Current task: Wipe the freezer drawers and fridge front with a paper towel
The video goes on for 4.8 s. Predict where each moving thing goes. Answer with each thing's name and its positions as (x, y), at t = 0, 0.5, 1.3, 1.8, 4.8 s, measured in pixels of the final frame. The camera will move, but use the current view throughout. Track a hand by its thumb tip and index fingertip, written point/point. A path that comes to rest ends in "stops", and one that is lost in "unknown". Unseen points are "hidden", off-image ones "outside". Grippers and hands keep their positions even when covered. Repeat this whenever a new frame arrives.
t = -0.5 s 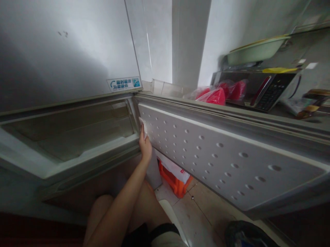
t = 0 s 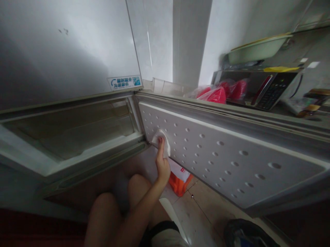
white paper towel: (161, 142) (246, 191) (287, 242) (252, 205) (145, 135)
left hand: (165, 155)/(163, 140) (226, 195)/(249, 195) outside (239, 214)/(260, 217) (147, 139)/(147, 133)

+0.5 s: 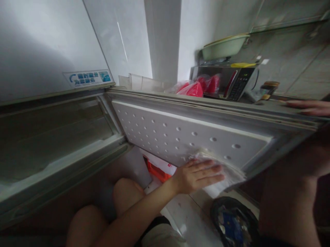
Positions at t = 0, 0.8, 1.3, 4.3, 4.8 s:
white paper towel: (219, 173) (248, 207) (225, 184) (125, 136) (166, 157)
left hand: (205, 180)/(222, 176) (232, 225)/(262, 234) (216, 194)/(232, 192) (128, 139)/(127, 134) (170, 169)/(167, 153)

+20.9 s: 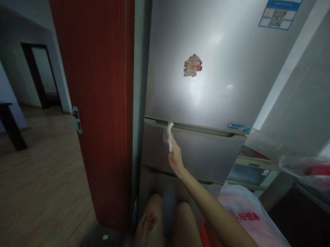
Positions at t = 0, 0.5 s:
white paper towel: (169, 135) (148, 127)
right hand: (168, 144)/(166, 132) (149, 134)/(143, 128)

